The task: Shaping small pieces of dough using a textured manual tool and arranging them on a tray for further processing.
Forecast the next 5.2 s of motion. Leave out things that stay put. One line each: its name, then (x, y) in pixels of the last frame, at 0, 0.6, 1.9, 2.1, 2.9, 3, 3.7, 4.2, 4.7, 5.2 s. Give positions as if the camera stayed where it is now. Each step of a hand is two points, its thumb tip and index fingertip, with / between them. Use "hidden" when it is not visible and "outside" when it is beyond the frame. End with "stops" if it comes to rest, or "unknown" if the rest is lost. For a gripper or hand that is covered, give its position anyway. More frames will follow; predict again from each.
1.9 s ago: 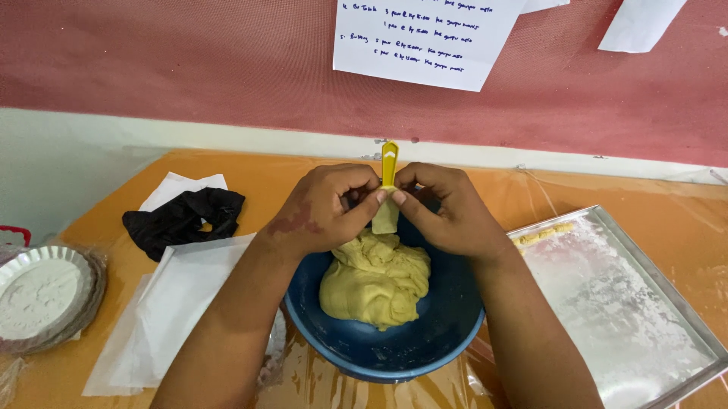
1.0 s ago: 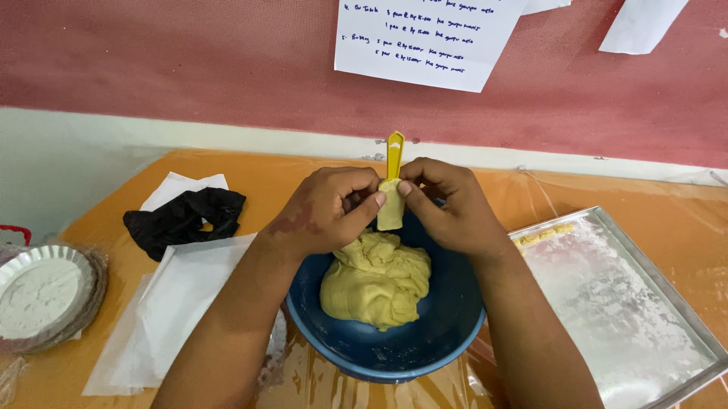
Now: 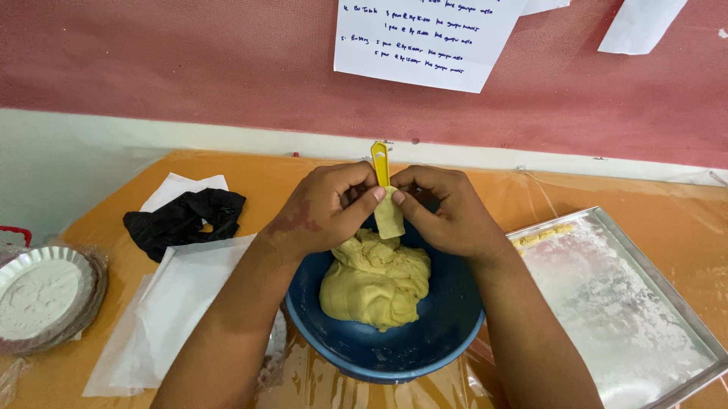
yellow ridged plastic paddle: (384, 186) (386, 177) (367, 192) (367, 192) (368, 194) (368, 194) (369, 197) (364, 191) stops
small piece of dough: (388, 214) (391, 204) (373, 218) (373, 218) (376, 223) (376, 223) (377, 228) (373, 217) (371, 216) (370, 222)
left hand: (380, 182)/(370, 208) (382, 185)/(372, 209) (360, 159)/(362, 189) (361, 161)/(361, 192) (360, 160)/(361, 193) (360, 162)/(361, 193) (368, 165)/(345, 193) (362, 157)/(351, 185) (356, 153)/(345, 182) (361, 157)/(343, 188)
right hand: (396, 192)/(382, 195) (409, 174)/(388, 176) (397, 204)/(364, 187) (400, 201)/(367, 186) (395, 205)/(361, 188) (393, 204)/(359, 188) (388, 218)/(356, 210) (394, 202)/(366, 176) (395, 200)/(367, 182) (386, 218)/(353, 198)

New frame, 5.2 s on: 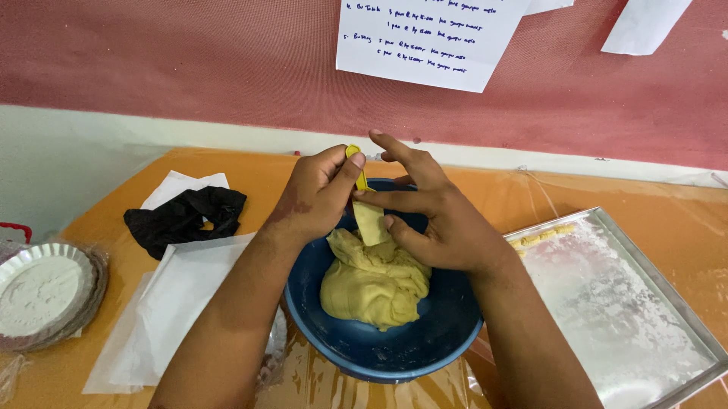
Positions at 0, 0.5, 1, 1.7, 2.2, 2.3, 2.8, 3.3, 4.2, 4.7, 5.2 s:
yellow ridged plastic paddle: (363, 191) (361, 189) (379, 160) (390, 188) (390, 191) (390, 191) (393, 195) stops
small piece of dough: (371, 222) (372, 219) (411, 165) (395, 162) (397, 163) (398, 162) (401, 170) (404, 176) (404, 175) (409, 172) (407, 169)
left hand: (362, 156)/(344, 187) (359, 151)/(335, 181) (357, 155)/(357, 157) (395, 195)/(384, 198) (384, 185)/(381, 175) (391, 204)/(384, 183) (392, 207)/(381, 198) (393, 213)/(384, 205) (392, 214)/(386, 196) stops
right hand: (387, 217)/(354, 197) (387, 209)/(362, 193) (397, 183)/(413, 133) (390, 190)/(394, 164) (393, 186)/(396, 162) (393, 185)/(395, 165) (396, 188)/(402, 167) (388, 198)/(399, 164) (394, 190)/(401, 151) (399, 181)/(403, 158) (397, 184)/(402, 152)

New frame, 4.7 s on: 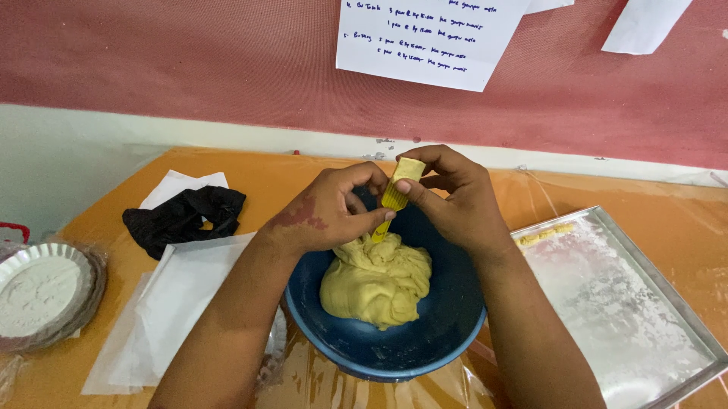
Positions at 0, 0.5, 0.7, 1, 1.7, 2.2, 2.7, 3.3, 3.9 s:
yellow ridged plastic paddle: (394, 199) (393, 197) (394, 198) (394, 197) (395, 195) (380, 173) (369, 173) (370, 178) (372, 178)
small piece of dough: (408, 170) (407, 167) (410, 167) (410, 165) (419, 158) (485, 123) (610, 97) (542, 249) (537, 251)
left hand: (390, 213)/(387, 199) (388, 209)/(387, 197) (390, 211)/(389, 198) (390, 213)/(388, 200) (388, 211)/(389, 197) (372, 181)/(380, 171) (374, 173)/(374, 174) (377, 177)/(373, 180) (375, 179)/(377, 183)
right hand: (399, 180)/(403, 157) (397, 183)/(402, 151) (404, 174)/(404, 150) (415, 164)/(420, 147) (409, 167)/(420, 137) (502, 127)/(485, 127) (626, 92)/(602, 102) (549, 251)/(551, 247) (540, 254)/(544, 247)

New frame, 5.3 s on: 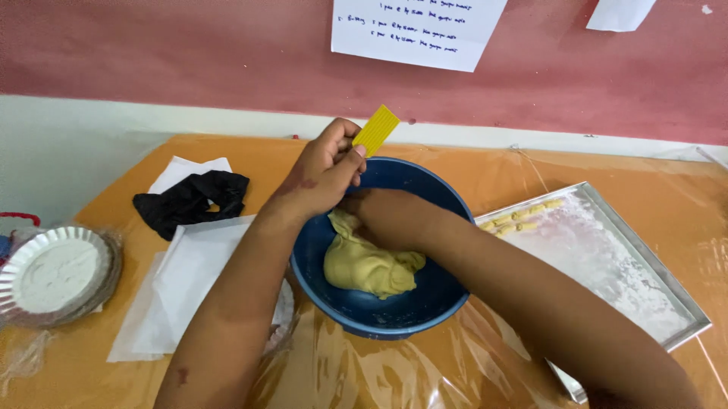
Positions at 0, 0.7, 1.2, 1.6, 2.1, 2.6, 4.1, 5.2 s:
yellow ridged plastic paddle: (366, 144) (350, 158) (362, 176) (358, 163) (356, 170) (359, 179) (361, 196) (360, 173)
left hand: (360, 149)/(367, 144) (342, 163)/(352, 161) (356, 181)/(360, 174) (349, 171)/(359, 165) (351, 178)/(357, 171) (365, 198)/(367, 175) (374, 208)/(377, 201) (359, 177)/(367, 162)
right hand: (361, 231)/(349, 217) (360, 221)/(350, 222) (378, 210)/(367, 208) (377, 212)/(368, 210) (373, 214)/(368, 214) (381, 207)/(368, 206) (385, 201)/(375, 192) (448, 149)/(418, 166)

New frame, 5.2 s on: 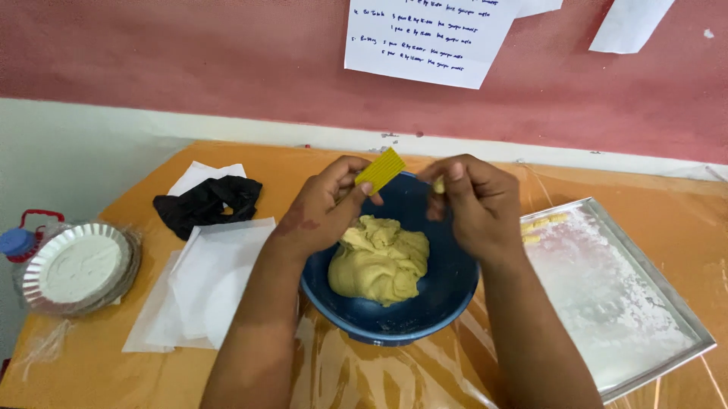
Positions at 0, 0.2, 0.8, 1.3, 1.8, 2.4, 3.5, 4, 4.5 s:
yellow ridged plastic paddle: (367, 182) (358, 170) (372, 184) (373, 198) (362, 175) (376, 200) (373, 190) (367, 195) (367, 204)
small piece of dough: (439, 185) (395, 179) (395, 182) (396, 184) (423, 164) (401, 180) (382, 190) (382, 192) (389, 201)
left hand: (366, 186)/(375, 172) (350, 179)/(364, 158) (364, 194)/(377, 173) (380, 202)/(390, 182) (354, 190)/(363, 168) (367, 207)/(389, 193) (378, 194)/(380, 209) (380, 199)/(377, 210) (380, 203)/(376, 217)
right hand: (451, 161)/(423, 176) (392, 182)/(378, 166) (411, 172)/(404, 160) (396, 183)/(379, 167) (435, 164)/(417, 146) (404, 177)/(389, 167) (389, 193)/(401, 159) (392, 193)/(390, 170) (397, 187)/(386, 183)

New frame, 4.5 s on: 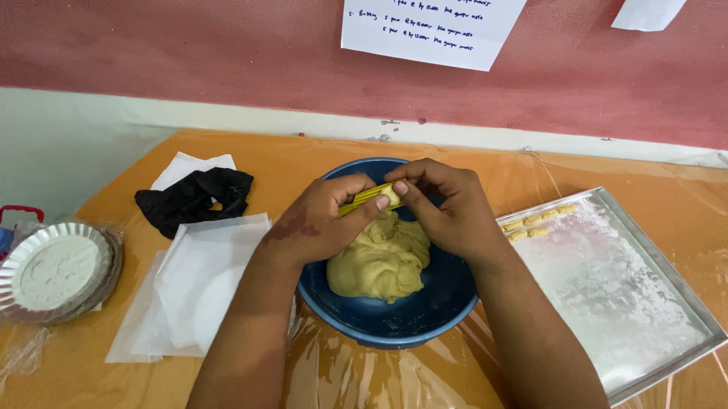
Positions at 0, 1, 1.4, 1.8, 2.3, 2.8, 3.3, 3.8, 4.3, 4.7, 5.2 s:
small piece of dough: (390, 197) (389, 194) (385, 195) (390, 201) (386, 186) (384, 186) (383, 187) (382, 183) (386, 202) (382, 205) (387, 190)
right hand: (399, 181)/(387, 177) (402, 179)/(383, 177) (400, 186)/(382, 177) (397, 186)/(385, 187) (394, 192)/(380, 174) (395, 194)/(381, 163) (396, 194)/(377, 165) (400, 191)/(378, 167) (397, 188)/(383, 181) (392, 188)/(384, 189) (398, 191)/(385, 174)

